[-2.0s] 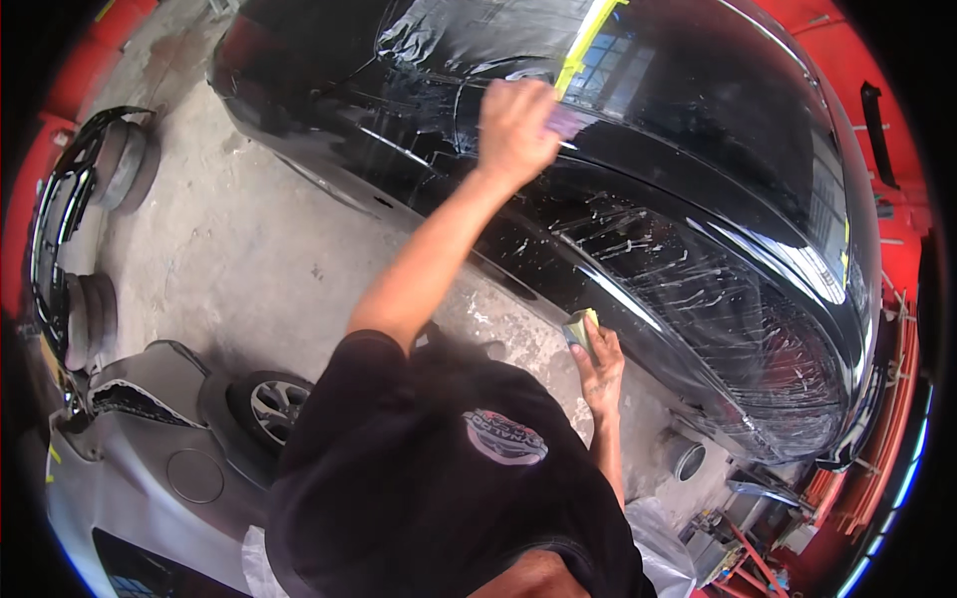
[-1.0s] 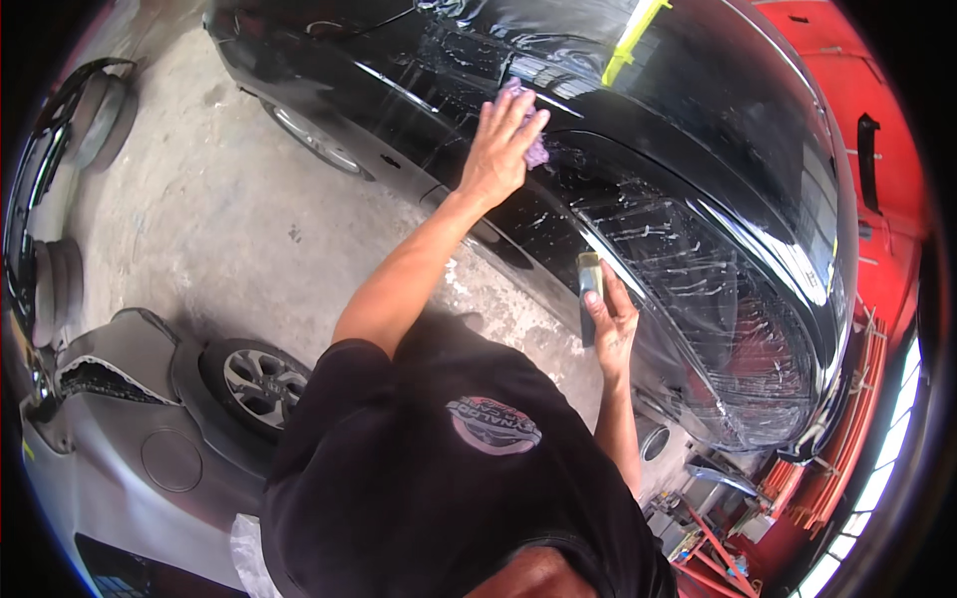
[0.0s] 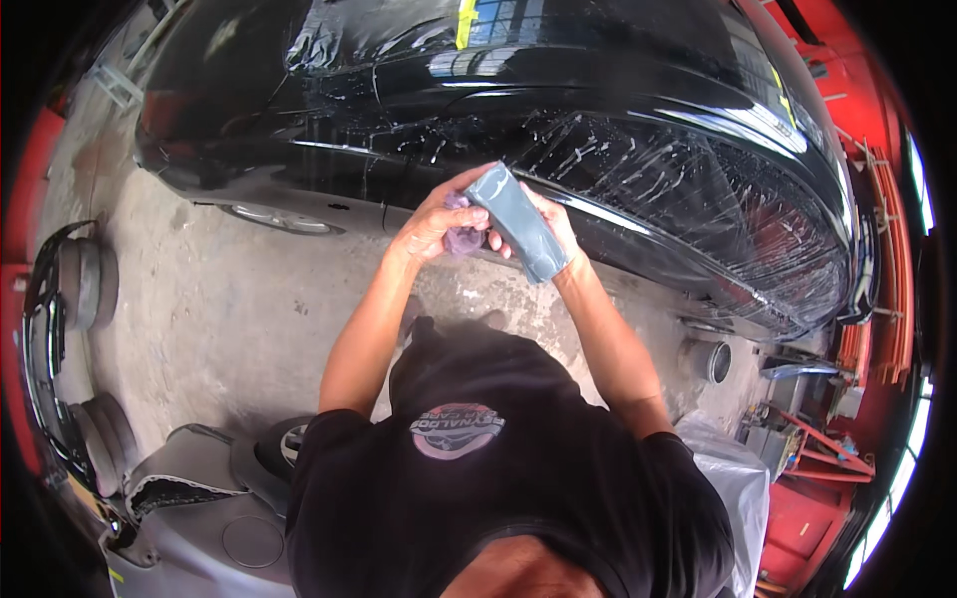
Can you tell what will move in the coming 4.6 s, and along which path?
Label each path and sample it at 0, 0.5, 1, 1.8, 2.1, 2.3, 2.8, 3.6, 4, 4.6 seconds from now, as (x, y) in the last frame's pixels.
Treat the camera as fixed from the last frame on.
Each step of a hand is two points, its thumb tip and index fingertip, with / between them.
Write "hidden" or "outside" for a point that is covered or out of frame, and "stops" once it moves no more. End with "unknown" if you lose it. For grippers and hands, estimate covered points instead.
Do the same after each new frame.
purple cloth: (465, 232) (483, 239) (486, 250) (447, 273) (452, 256) (457, 248) (481, 242) (476, 247) (452, 243) (453, 242)
sanding block with grey sandpaper: (516, 221) (510, 198) (489, 190) (499, 226) (501, 219) (508, 204) (511, 182) (502, 188) (493, 192) (495, 200)
left hand: (482, 210)/(499, 169) (504, 243)/(511, 189) (499, 220)/(491, 191) (471, 222)/(484, 204) (474, 207)/(481, 194) (469, 198)/(475, 187) (482, 193)/(483, 178) (490, 199)/(480, 182) (456, 191)/(456, 173) (461, 194)/(460, 179)
right hand: (525, 182)/(489, 194) (532, 168)/(511, 168) (511, 209)/(524, 165) (524, 247)/(509, 203) (525, 233)/(515, 188) (525, 218)/(538, 172) (497, 215)/(531, 173) (493, 223)/(524, 177) (539, 195)/(518, 178) (504, 213)/(504, 185)

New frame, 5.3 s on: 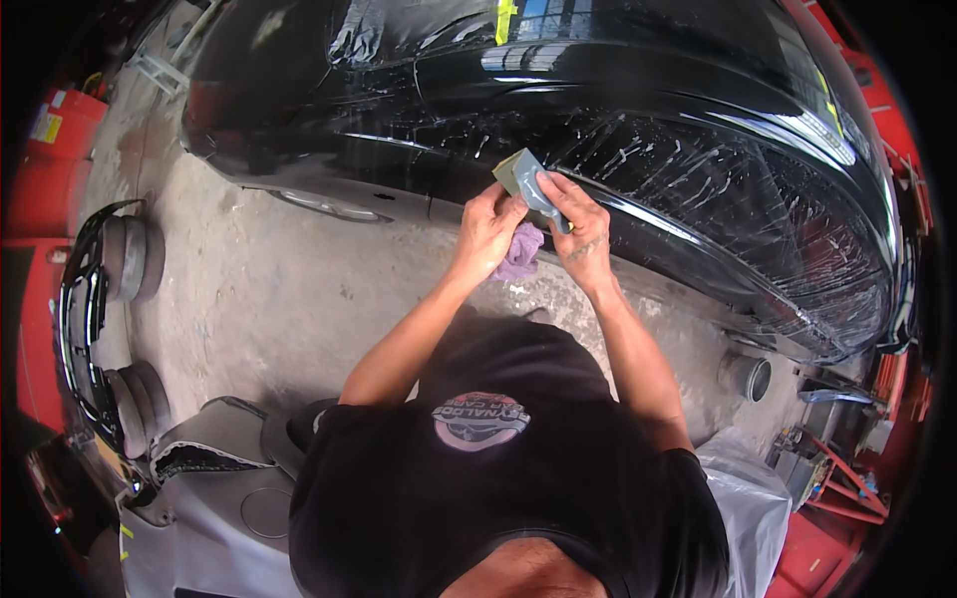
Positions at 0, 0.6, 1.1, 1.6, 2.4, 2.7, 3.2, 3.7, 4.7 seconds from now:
purple cloth: (519, 253) (502, 257) (492, 216) (479, 171) (515, 192) (496, 193) (496, 180) (486, 199) (414, 186)
sanding block with grey sandpaper: (528, 185) (499, 202) (482, 172) (435, 173) (438, 152) (435, 156) (437, 162) (454, 158) (391, 162)
left hand: (530, 193)/(527, 187) (504, 185)/(509, 182) (458, 155)/(470, 141) (455, 159)/(431, 135) (446, 145)/(409, 116) (435, 135)/(397, 115) (443, 147)/(398, 125) (434, 146)/(410, 133) (385, 143)/(366, 143)
right hand: (550, 210)/(540, 175) (529, 234)/(509, 185) (492, 209)/(500, 170) (457, 194)/(473, 143) (498, 179)/(502, 171) (480, 200)/(478, 171) (470, 191)/(473, 156) (459, 205)/(465, 149) (349, 347)/(426, 209)

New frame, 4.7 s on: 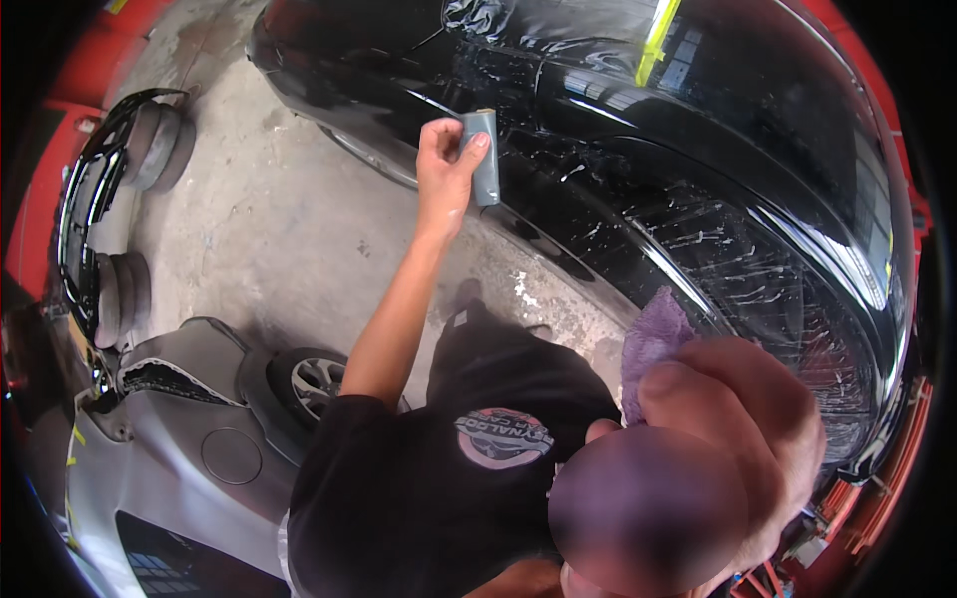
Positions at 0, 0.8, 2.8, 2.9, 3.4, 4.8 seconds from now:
purple cloth: (655, 344) (605, 68) (683, 108) stops
sanding block with grey sandpaper: (481, 157) (451, 46) (465, 48) (443, 40) (458, 47) (471, 53)
left hand: (483, 135)/(461, 125) (475, 58)/(457, 42) (469, 57)/(461, 41) (451, 50)/(442, 35) (466, 60)/(456, 41) (481, 67)/(474, 47)
right hand: (539, 501)/(647, 363) (600, 92)/(589, 76) (673, 126)/(667, 102) stops

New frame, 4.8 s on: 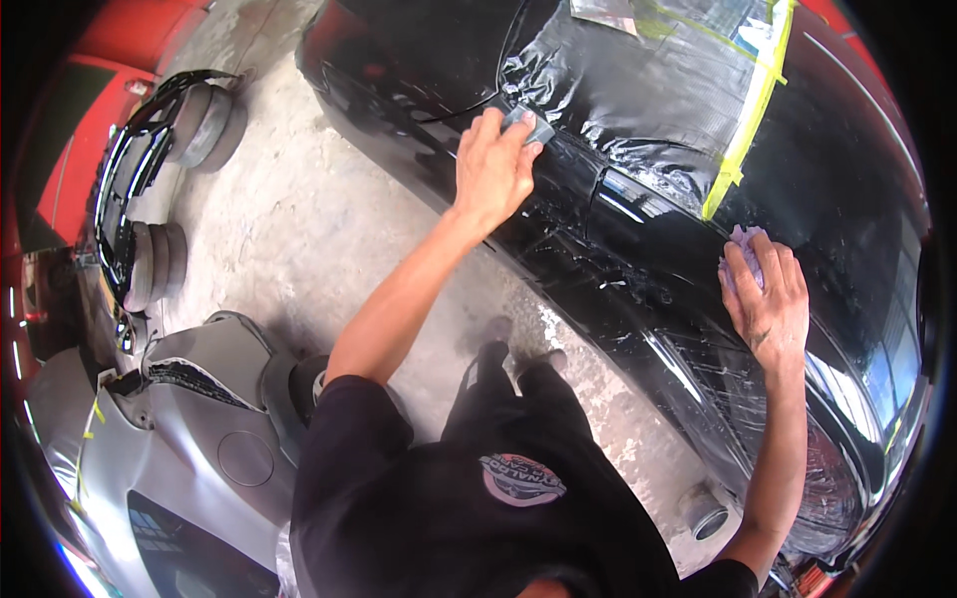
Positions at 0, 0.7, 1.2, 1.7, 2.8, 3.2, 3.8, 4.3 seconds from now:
purple cloth: (743, 257) (736, 250) (752, 267) (761, 281) stops
sanding block with grey sandpaper: (526, 129) (510, 133) (504, 115) (507, 123) (498, 119) (513, 143) (505, 128) (505, 121)
left hand: (535, 147)/(530, 122) (516, 144)/(507, 123) (513, 134)/(509, 108) (515, 152)/(514, 115) (513, 148)/(507, 107) (525, 173)/(521, 131) (508, 161)/(521, 110) (510, 154)/(515, 114)
right hand: (732, 271)/(733, 243) (724, 272)/(728, 244) (736, 286)/(734, 251) (742, 303)/(741, 263) stops

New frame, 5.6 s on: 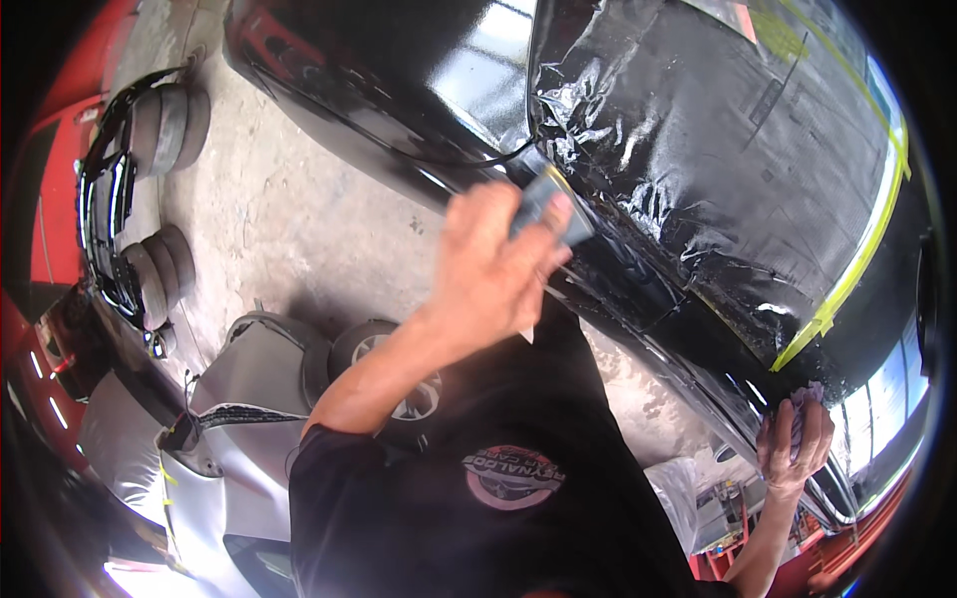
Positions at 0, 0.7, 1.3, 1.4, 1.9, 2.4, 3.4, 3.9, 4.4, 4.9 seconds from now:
purple cloth: (800, 413) (799, 415) (800, 415) (800, 414) (803, 413) (803, 411) (803, 413) (804, 411) (807, 384) (500, 109)
sanding block with grey sandpaper: (550, 208) (521, 171) (545, 185) (540, 190) (523, 176) (546, 208) (521, 171) (543, 202) (556, 267) (417, 309)
left hand: (549, 244)/(564, 188) (536, 218)/(539, 158) (555, 230)/(557, 184) (557, 242)/(562, 187) (527, 218)/(538, 165) (543, 249)/(561, 195) (526, 216)/(541, 159) (549, 244)/(563, 191) (561, 301)/(562, 254) (425, 313)/(413, 287)
right hand: (777, 413)/(789, 399) (777, 415)/(789, 401) (777, 415)/(788, 404) (778, 414)/(788, 402) (776, 416)/(789, 400) (779, 416)/(792, 400) (781, 414)/(793, 400) (779, 413)/(792, 400) (781, 392)/(788, 378) (467, 162)/(455, 136)

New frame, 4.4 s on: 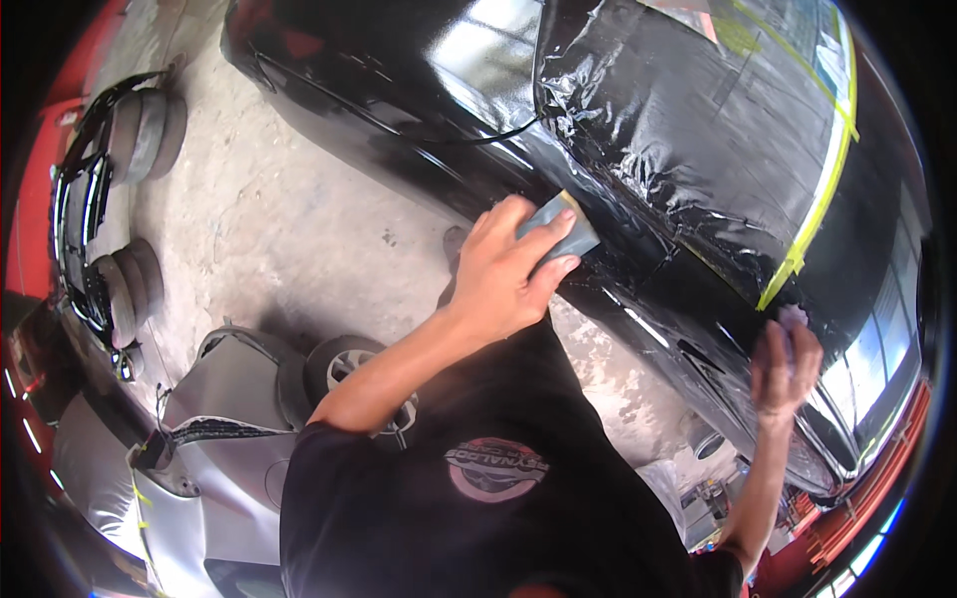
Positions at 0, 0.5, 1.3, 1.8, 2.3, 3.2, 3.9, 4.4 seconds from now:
purple cloth: (790, 324) (506, 96) (769, 335) (764, 324) (795, 370) stops
sanding block with grey sandpaper: (559, 229) (418, 286) (504, 146) (488, 133) (572, 172) (566, 161) (573, 160) (579, 190)
left hand: (564, 262)/(566, 215) (426, 290)/(414, 265) (518, 166)/(505, 130) (509, 147)/(489, 122) (586, 190)/(572, 163) (573, 187)/(573, 158) (577, 184)/(577, 155) (594, 208)/(583, 185)
right hand: (767, 339)/(772, 319) (473, 143)/(463, 119) (750, 332)/(759, 315) (739, 321)/(752, 307) (779, 368)/(787, 364) stops

